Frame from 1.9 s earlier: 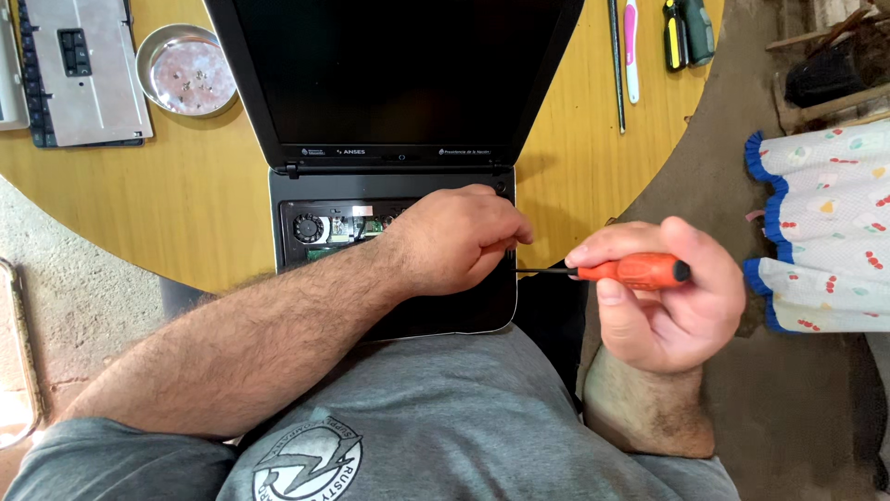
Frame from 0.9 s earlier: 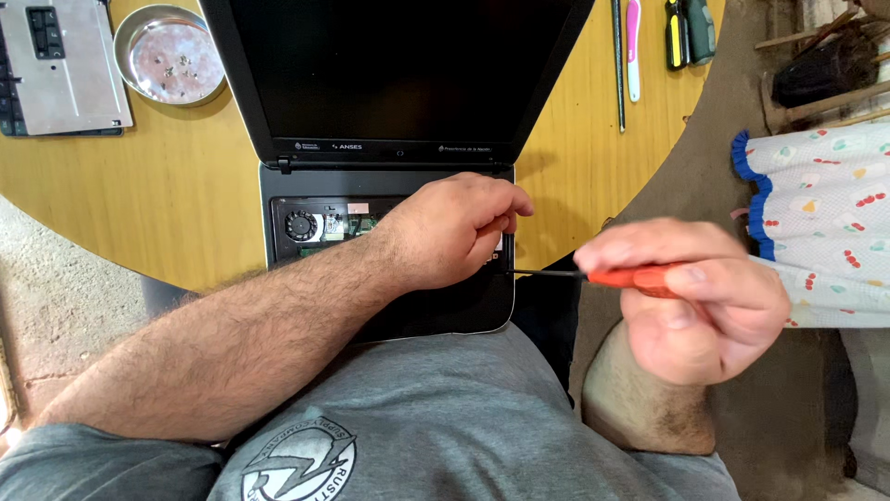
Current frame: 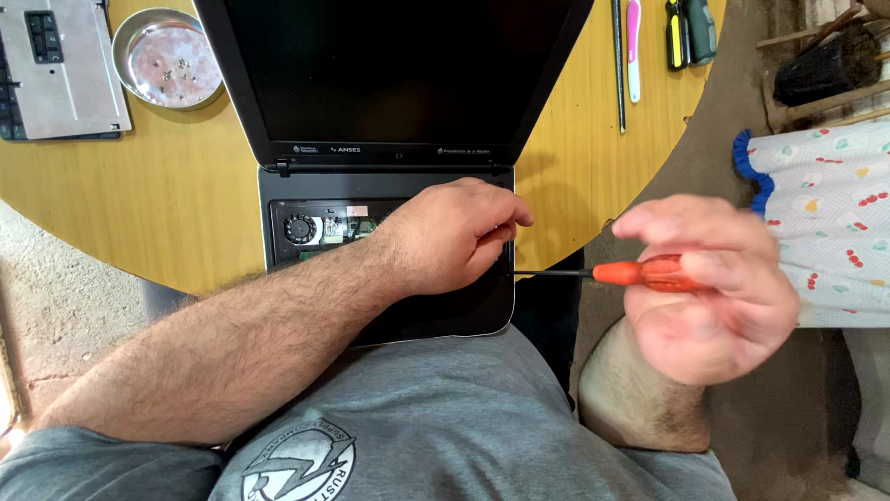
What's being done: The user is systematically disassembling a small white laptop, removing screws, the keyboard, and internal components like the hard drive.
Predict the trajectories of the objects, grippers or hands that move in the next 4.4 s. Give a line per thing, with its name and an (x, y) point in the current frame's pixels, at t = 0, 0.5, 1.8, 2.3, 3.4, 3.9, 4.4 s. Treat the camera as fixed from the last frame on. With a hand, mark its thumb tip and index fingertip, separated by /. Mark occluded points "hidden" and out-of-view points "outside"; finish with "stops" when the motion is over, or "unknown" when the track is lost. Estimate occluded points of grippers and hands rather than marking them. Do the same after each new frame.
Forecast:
orange-handled screwdriver: (619, 273) (615, 273) (704, 303) (719, 305) (672, 298) (599, 317) (515, 301)
left hand: (496, 232)/(526, 224) (514, 261)/(538, 265) (515, 268)/(504, 268) (273, 139)/(291, 148) (285, 336)/(262, 241) (300, 328)/(282, 237) (292, 319)/(273, 243)
right hand: (677, 295)/(680, 265) (630, 304)/(672, 270) (799, 343)/(889, 324) (825, 353)/(799, 284) (756, 337)/(746, 293) (678, 356)/(732, 348) (577, 334)/(612, 318)

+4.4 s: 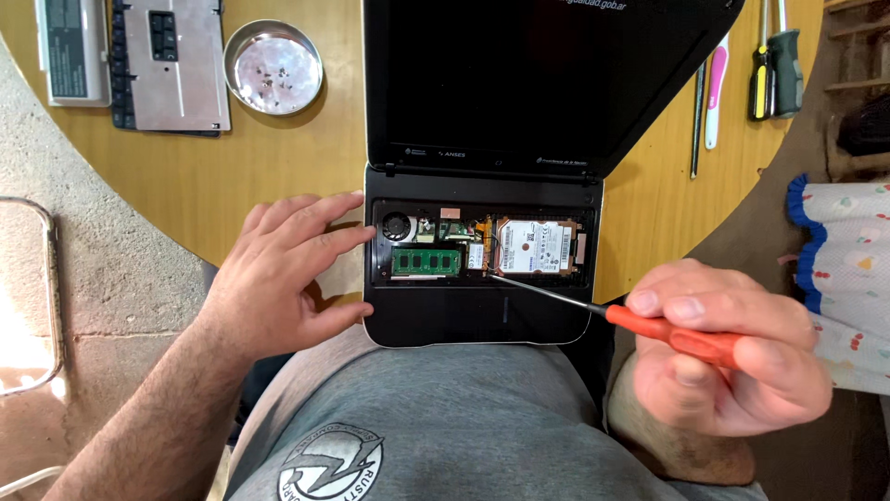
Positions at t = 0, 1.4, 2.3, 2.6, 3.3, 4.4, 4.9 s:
orange-handled screwdriver: (633, 321) (573, 345) (534, 322) (542, 309) (538, 337) (535, 319) (545, 312)
left hand: (371, 309)/(368, 234) (503, 301)/(491, 297) (517, 318)/(501, 292) (507, 288)/(508, 300) (511, 300)/(516, 304) (526, 315)/(514, 294) (521, 300)/(503, 286)
right hand: (695, 362)/(754, 352) (616, 374)/(590, 318) (572, 358)/(562, 327) (598, 321)/(567, 332) (573, 367)/(536, 320) (572, 343)/(556, 324) (541, 371)/(568, 323)

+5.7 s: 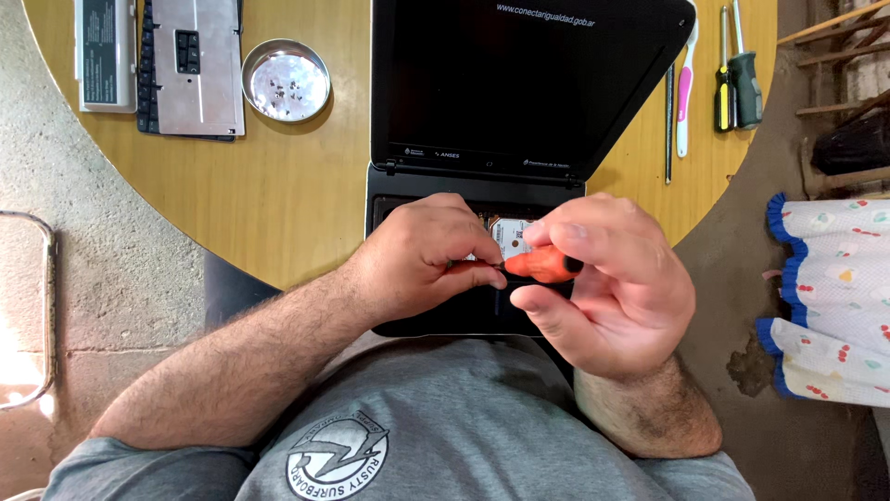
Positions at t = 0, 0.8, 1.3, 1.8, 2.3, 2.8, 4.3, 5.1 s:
orange-handled screwdriver: (531, 264) (555, 274) (594, 291) (636, 316) (625, 302) (455, 281) (354, 312) (349, 266)
left hand: (509, 279)/(498, 269) (456, 231)/(463, 231) (462, 284)/(467, 247) (339, 196)/(363, 180) (307, 139)/(318, 135) (358, 276)/(378, 248) (367, 268)/(371, 290) (375, 276)/(384, 278)
right hand: (518, 290)/(564, 234) (552, 285)/(604, 246) (611, 314)/(699, 287) (666, 354)/(792, 346) (655, 332)/(754, 324) (468, 309)/(494, 284) (360, 274)/(332, 328) (386, 267)/(349, 281)

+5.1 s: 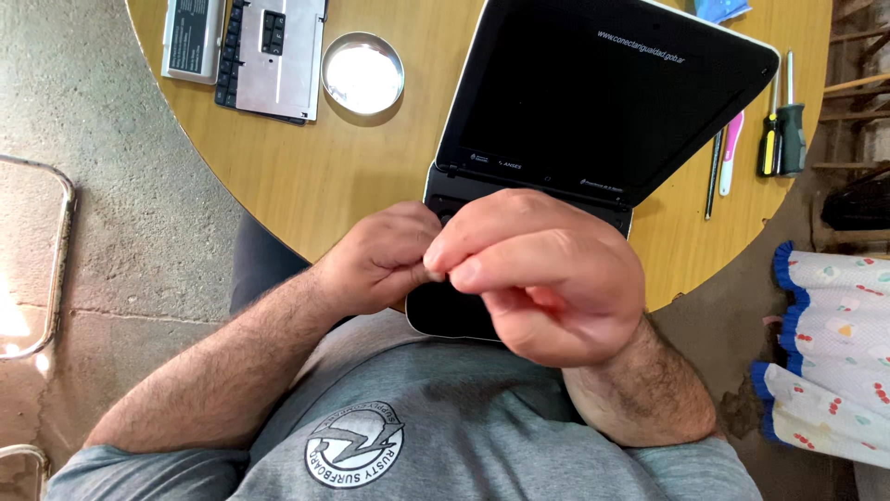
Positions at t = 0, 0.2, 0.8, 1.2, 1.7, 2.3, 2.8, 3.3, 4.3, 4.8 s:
orange-handled screwdriver: (466, 262) (463, 252) (460, 271) (457, 256) (458, 258) (458, 259) (552, 270) (606, 269) (795, 334) (772, 326)
left hand: (442, 273)/(445, 276) (444, 274)/(450, 265) (444, 274)/(452, 271) (446, 278)/(451, 267) (451, 282)/(439, 266) (447, 282)/(436, 261) (448, 273)/(456, 237) (456, 254)/(459, 250) (374, 135)/(381, 140) (437, 225)/(441, 199)
right hand: (483, 267)/(462, 276) (488, 279)/(454, 278) (483, 274)/(434, 245) (455, 276)/(459, 235) (432, 293)/(442, 254) (438, 281)/(451, 218) (556, 304)/(615, 235) (620, 295)/(715, 236) (876, 382)/(864, 364) (814, 354)/outside

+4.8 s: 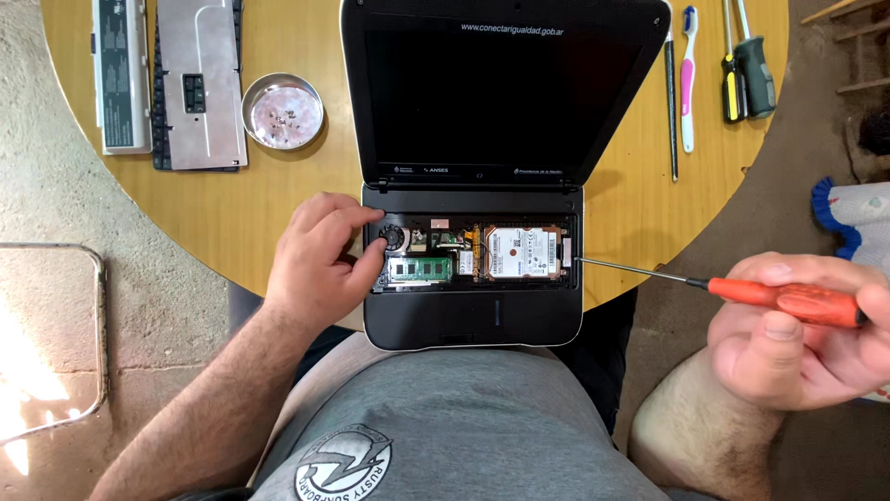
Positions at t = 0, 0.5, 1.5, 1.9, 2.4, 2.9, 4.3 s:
orange-handled screwdriver: (734, 289) (717, 273) (704, 270) (707, 271) (724, 290) (585, 296) (582, 273)
right hand: (784, 313)/(876, 296) (769, 296)/(851, 274) (757, 297)/(823, 275) (756, 297)/(821, 275) (794, 335)/(865, 304) (607, 329)/(664, 312) (605, 297)/(610, 278)

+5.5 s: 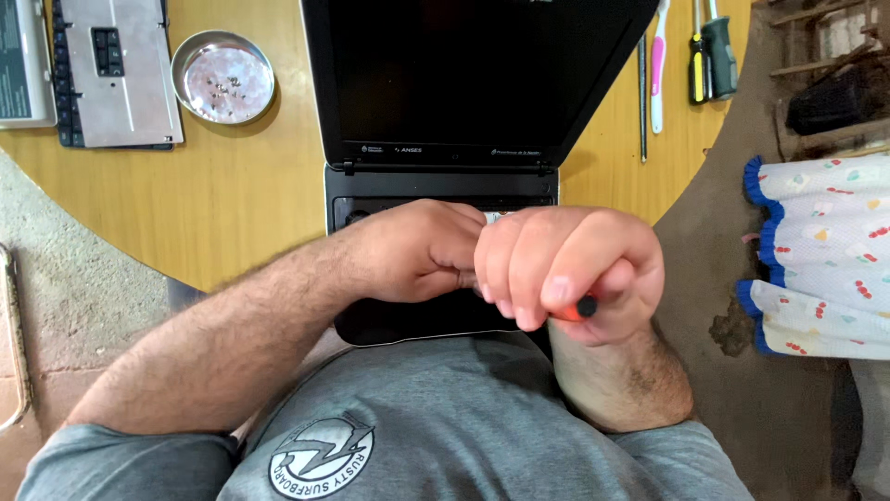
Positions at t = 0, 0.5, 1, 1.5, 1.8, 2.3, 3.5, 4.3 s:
orange-handled screwdriver: (572, 309) (519, 278) (503, 285) (508, 289) (506, 274) (503, 273) (628, 298) (758, 320)
left hand: (488, 283)/(493, 294) (487, 292)/(480, 272) (483, 306)/(473, 279) (484, 301)/(477, 283) (481, 285)/(493, 279) (477, 305)/(468, 273) (466, 254)/(457, 253) (209, 91)/(204, 72)
right hand: (614, 281)/(555, 301) (554, 299)/(544, 296) (506, 325)/(527, 290) (511, 332)/(526, 283) (537, 293)/(540, 245) (505, 292)/(533, 253) (665, 315)/(780, 316) (806, 356)/(781, 332)

